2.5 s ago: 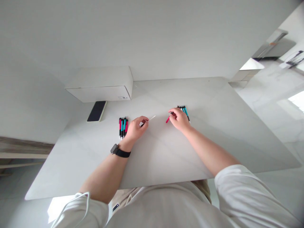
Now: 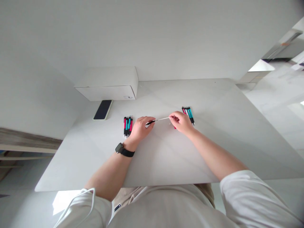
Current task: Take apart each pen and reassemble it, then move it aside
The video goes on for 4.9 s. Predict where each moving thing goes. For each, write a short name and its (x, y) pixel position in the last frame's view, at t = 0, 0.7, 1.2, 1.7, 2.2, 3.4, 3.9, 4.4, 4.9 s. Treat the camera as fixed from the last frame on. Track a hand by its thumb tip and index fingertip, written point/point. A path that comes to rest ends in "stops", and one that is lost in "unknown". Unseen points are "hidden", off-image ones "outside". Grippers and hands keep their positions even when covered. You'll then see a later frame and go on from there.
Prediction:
black pen grip: (151, 122) (149, 124) (150, 124) (149, 124) (151, 124) (152, 125) (157, 129) (161, 123) (161, 123)
white ink refill: (162, 119) (164, 119) (169, 119) (166, 124) stops
silver pen tip: (146, 125) hidden hidden hidden hidden hidden (152, 131) (157, 124) (157, 124)
left hand: (154, 123)/(156, 120) (153, 123)/(154, 124) (153, 123)/(154, 123) (153, 123)/(154, 123) (154, 123)/(155, 123) (157, 126)/(156, 119) (162, 132)/(162, 123) (157, 124)/(157, 124) (158, 124)/(157, 124)
right hand: (171, 118)/(169, 119) (171, 117)/(171, 118) (172, 111)/(173, 114) (164, 116)/(168, 118) (162, 122)/(162, 121) (164, 119)/(163, 120) (162, 127)/(163, 130) (166, 122)/(167, 125) (166, 123)/(166, 123)

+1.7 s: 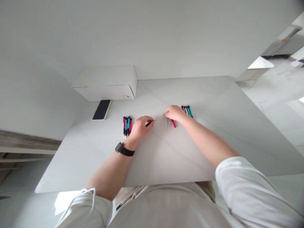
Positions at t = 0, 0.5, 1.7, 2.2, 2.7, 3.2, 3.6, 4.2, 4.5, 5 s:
black pen grip: (149, 124) (150, 123) (151, 124) (156, 128) (161, 122) (161, 122) (161, 122) (162, 122) (163, 123) (165, 120)
silver pen tip: hidden hidden hidden (152, 130) (156, 123) (157, 122) (157, 123) (157, 123) (157, 123) (152, 123)
left hand: (153, 123)/(154, 122) (154, 122)/(154, 122) (157, 125)/(155, 118) (162, 131)/(162, 122) (157, 123)/(157, 123) (157, 123)/(156, 123) (157, 123)/(157, 123) (157, 123)/(157, 123) (158, 124)/(157, 124) (150, 122)/(152, 121)
right hand: (164, 115)/(168, 117) (161, 121)/(161, 120) (164, 118)/(163, 119) (161, 126)/(163, 129) (166, 121)/(167, 123) (166, 121)/(166, 122) (166, 122)/(165, 122) (164, 124)/(164, 122) (165, 124)/(163, 123) (168, 121)/(166, 120)

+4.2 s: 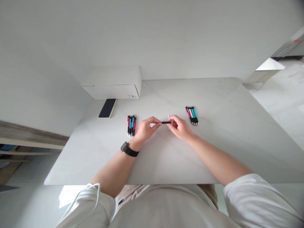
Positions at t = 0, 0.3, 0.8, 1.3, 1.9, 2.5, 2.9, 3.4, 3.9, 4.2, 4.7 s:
black pen grip: (166, 123) (166, 123) (169, 120) (170, 119) (159, 122) stops
silver pen tip: (161, 123) (161, 123) (156, 123) (152, 123) (153, 123) (153, 123) (153, 123) (153, 123) (153, 123) (151, 123) (148, 116)
left hand: (161, 124)/(161, 123) (161, 124)/(161, 124) (154, 122)/(155, 121) (151, 124)/(155, 120) (144, 121)/(149, 114) (148, 119)/(151, 113) (161, 133)/(163, 130) (161, 137)/(165, 136) (155, 124)/(155, 121) (152, 124)/(153, 123) (150, 116)/(149, 115)
right hand: (168, 125)/(168, 122) (168, 124)/(167, 124) (172, 122)/(170, 121) (173, 120)/(170, 118) (160, 120)/(159, 119) (162, 114)/(161, 112) (172, 135)/(171, 135) (174, 139)/(173, 138) (174, 138)/(173, 138) (173, 129)/(170, 128) (160, 119)/(156, 121)

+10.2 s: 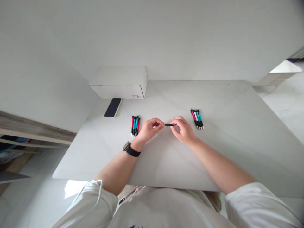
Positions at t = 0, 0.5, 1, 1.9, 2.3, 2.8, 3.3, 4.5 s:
black pen grip: (169, 125) (165, 125) (162, 121) (166, 123) (164, 121) (161, 118) (162, 119) (163, 121)
white ink refill: (173, 120) (173, 120) (173, 120) (173, 120) (173, 120) (167, 132) (170, 131) (178, 116)
silver pen tip: (163, 125) (160, 126) (157, 123) hidden hidden hidden hidden (157, 123)
right hand: (173, 127)/(171, 124) (171, 128)/(169, 124) (169, 125)/(168, 124) (173, 121)/(172, 121) (176, 122)/(174, 117) (172, 132)/(168, 128) (174, 134)/(171, 131) (180, 116)/(180, 116)

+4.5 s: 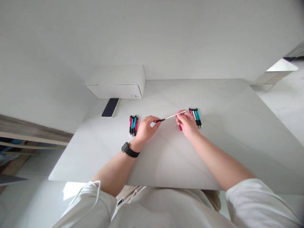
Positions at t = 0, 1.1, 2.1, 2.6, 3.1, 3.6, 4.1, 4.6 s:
pink pen barrel: (180, 127) (180, 127) (180, 127) (181, 123) (171, 122) (169, 124) (166, 121) (166, 121)
black pen grip: (161, 120) (162, 121) (165, 132) stops
white ink refill: (176, 115) (172, 118) (173, 133) stops
silver pen tip: (155, 122) hidden hidden hidden (160, 133) stops
small white clicker piece: (176, 125) hidden hidden hidden hidden hidden hidden (172, 117)
left hand: (160, 123)/(161, 121) (161, 123)/(163, 122) (163, 133)/(164, 132) (164, 132)/(165, 131) (162, 127)/(164, 120) (163, 128)/(166, 126) (161, 125)/(163, 123) (161, 125)/(163, 124)
right hand: (178, 115)/(178, 115) (173, 120)/(172, 118) (180, 125)/(182, 124) (180, 126)/(183, 125) (173, 123)/(171, 123) (171, 126)/(168, 124) (178, 126)/(176, 125) (174, 119)/(172, 116)

